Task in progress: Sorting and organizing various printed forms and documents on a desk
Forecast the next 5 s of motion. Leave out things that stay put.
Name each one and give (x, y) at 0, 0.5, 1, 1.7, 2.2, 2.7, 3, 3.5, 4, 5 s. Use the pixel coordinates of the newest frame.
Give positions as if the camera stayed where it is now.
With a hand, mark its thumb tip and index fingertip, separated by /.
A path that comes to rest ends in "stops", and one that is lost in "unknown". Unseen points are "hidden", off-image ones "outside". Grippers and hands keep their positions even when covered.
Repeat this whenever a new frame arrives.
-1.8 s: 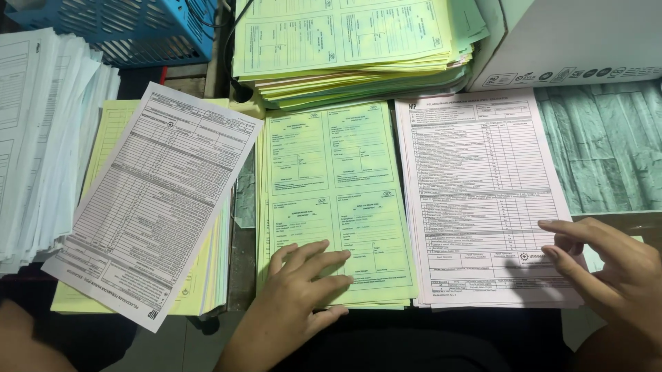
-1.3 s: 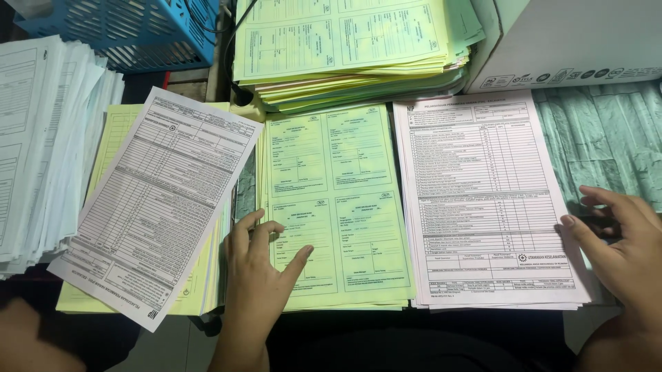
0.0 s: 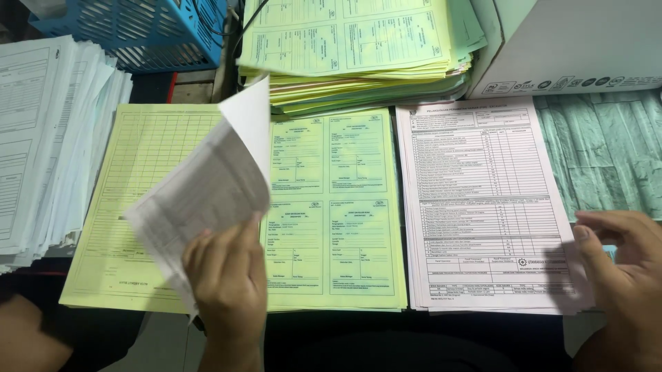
pink checklist form: (212, 191) (450, 262) (462, 235) (499, 199) (480, 198) stops
yellow table form with black bar: (140, 181) (140, 181) (140, 181) (140, 181) (181, 188) (185, 185) (251, 166) (409, 195) (398, 195) (312, 213)
left hand: (258, 231)/(255, 222) (386, 277)/(383, 298) (331, 248)/(340, 232) (223, 241)/(205, 216) (219, 233)/(201, 217) (193, 231)/(193, 219) (333, 267)/(334, 253) (347, 255)/(357, 250) (327, 240)/(331, 219) (254, 252)/(263, 201)
right hand: (578, 229)/(580, 215) (562, 215)/(498, 191) (537, 237)/(539, 191) (552, 188)/(549, 162) (544, 188)/(552, 161) (551, 188)/(555, 161) (562, 226)/(569, 180) (483, 235)/(510, 172) (510, 253)/(508, 235) (344, 326)/(331, 317)

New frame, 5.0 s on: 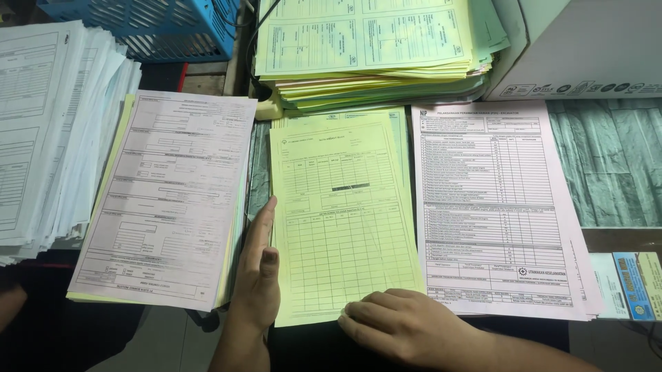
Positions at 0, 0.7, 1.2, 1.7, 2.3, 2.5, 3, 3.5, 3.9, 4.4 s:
yellow table form with black bar: (343, 215) (350, 213) (354, 206) (347, 206) stops
pink form with sections and boxes: (169, 196) (169, 196) (169, 196) (169, 196) (179, 197) (177, 198) (204, 193) (442, 236) (427, 230) (506, 226)
left hand: (269, 252)/(273, 199) (270, 251)/(279, 199) (281, 247)/(284, 200) (286, 246)/(288, 204) (259, 229)/(250, 214) (254, 233)/(242, 212) (247, 228)/(243, 215) (397, 297)/(401, 303) (368, 289)/(380, 274) (342, 264)/(348, 233)
right hand: (357, 329)/(343, 320) (356, 310)/(348, 307) (357, 299)/(346, 293) (343, 321)/(333, 302) (479, 281)/(465, 244) (525, 268)/(513, 229) (552, 264)/(547, 232) (564, 256)/(525, 207) (517, 252)/(544, 186) (600, 280)/(608, 253)

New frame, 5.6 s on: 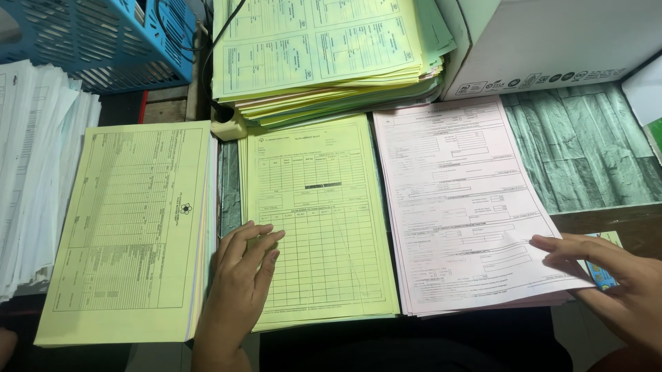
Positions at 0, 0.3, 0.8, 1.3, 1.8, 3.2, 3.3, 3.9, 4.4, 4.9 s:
yellow form with round logo: (130, 227) (130, 227) (133, 236) (203, 198) (320, 219) (309, 227) (312, 226) (316, 221) stops
left hand: (271, 255)/(283, 234) (274, 262)/(277, 238) (198, 250)/(189, 237) (245, 263)/(255, 232) (261, 262)/(268, 253) (260, 250)/(244, 215) (259, 250)/(246, 215) (288, 266)/(254, 214) (312, 329)/(281, 228) (220, 258)/(178, 237)
right hand: (569, 284)/(547, 260) (561, 315)/(556, 241) (550, 220)/(551, 191) (561, 213)/(557, 192) (559, 206)/(557, 192) stops

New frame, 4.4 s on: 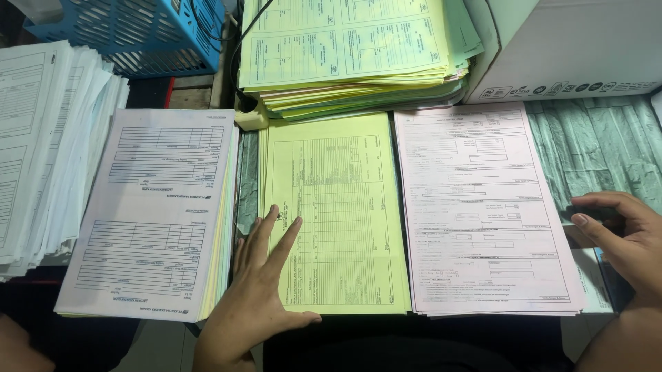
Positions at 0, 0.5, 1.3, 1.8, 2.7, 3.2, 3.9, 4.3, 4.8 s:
pale pink form with two tables: (151, 211) (151, 211) (157, 213) (162, 216) (171, 203) (196, 192) (404, 234) (400, 250) (453, 247)
yellow lined ledger form: hidden hidden hidden hidden (142, 135) (170, 203) stops
left hand: (321, 320)/(298, 218) (239, 242)/(202, 217) (223, 243)/(202, 214) (207, 245)/(204, 227) (218, 238)/(212, 227) (253, 246)/(250, 230) (361, 309)/(363, 306) (339, 307)/(347, 316) (351, 299)/(353, 316)
right hand: (578, 215)/(577, 201) (577, 217)/(578, 203) (577, 221)/(578, 205) (577, 225)/(580, 206) (583, 222)/(580, 205) (583, 224)/(583, 208) (528, 248)/(559, 183) (535, 257)/(516, 221) (600, 276)/(559, 291)

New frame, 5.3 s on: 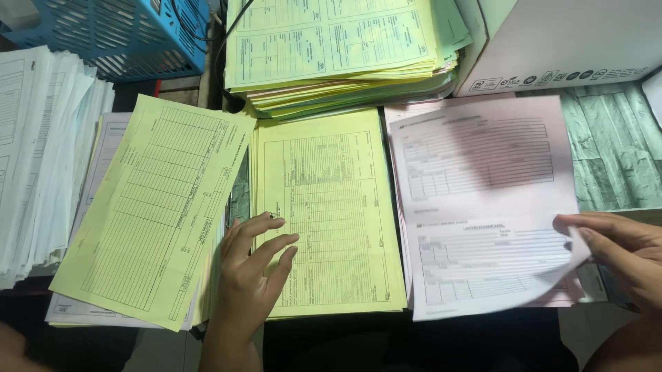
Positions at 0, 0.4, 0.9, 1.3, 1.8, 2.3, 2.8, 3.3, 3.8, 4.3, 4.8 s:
pale pink form with two tables: (486, 207) (497, 201) (490, 199) (482, 198) (476, 193) stops
yellow lined ledger form: (155, 210) (155, 210) (151, 211) (190, 196) (320, 190) (326, 200) (329, 220) (327, 218) (322, 214) stops
left hand: (291, 249)/(296, 240) (227, 232)/(218, 222) (203, 236)/(201, 220) (237, 240)/(233, 219) (270, 244)/(281, 235) (230, 241)/(250, 260) (272, 240)/(250, 201) (264, 240)/(256, 202) (269, 233)/(243, 195) (274, 230)/(251, 191) (282, 241)/(253, 204)
right hand: (583, 231)/(563, 218) (565, 223)/(553, 199) (547, 214)/(540, 187) (551, 203)/(547, 180) (554, 205)/(552, 182) (553, 206)/(549, 184) (553, 207)/(548, 184) (553, 207)/(547, 184) (552, 208)/(547, 185) (552, 207)/(547, 186) (544, 209)/(540, 185)

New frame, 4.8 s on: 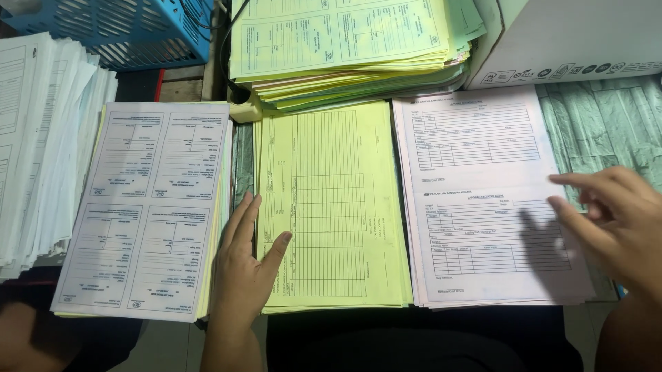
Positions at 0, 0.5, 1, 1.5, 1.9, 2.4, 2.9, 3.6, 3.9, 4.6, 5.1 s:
left hand: (286, 234)/(257, 196) (287, 256)/(260, 213) (289, 262)/(260, 216) (290, 258)/(257, 216) (291, 247)/(266, 209) (274, 246)/(265, 209) (276, 243)/(266, 208) (278, 242)/(265, 207) (278, 242)/(265, 209) (293, 248)/(264, 209) (441, 288)/(398, 230)
right hand: (553, 206)/(549, 181) (420, 215)/(404, 193) (418, 220)/(405, 201) (420, 216)/(411, 210) (416, 190)/(405, 182) (406, 128)/(388, 117) (419, 218)/(406, 205) (410, 174)/(391, 164) (411, 141)/(390, 129) (460, 283)/(414, 251) (577, 231)/(581, 178)

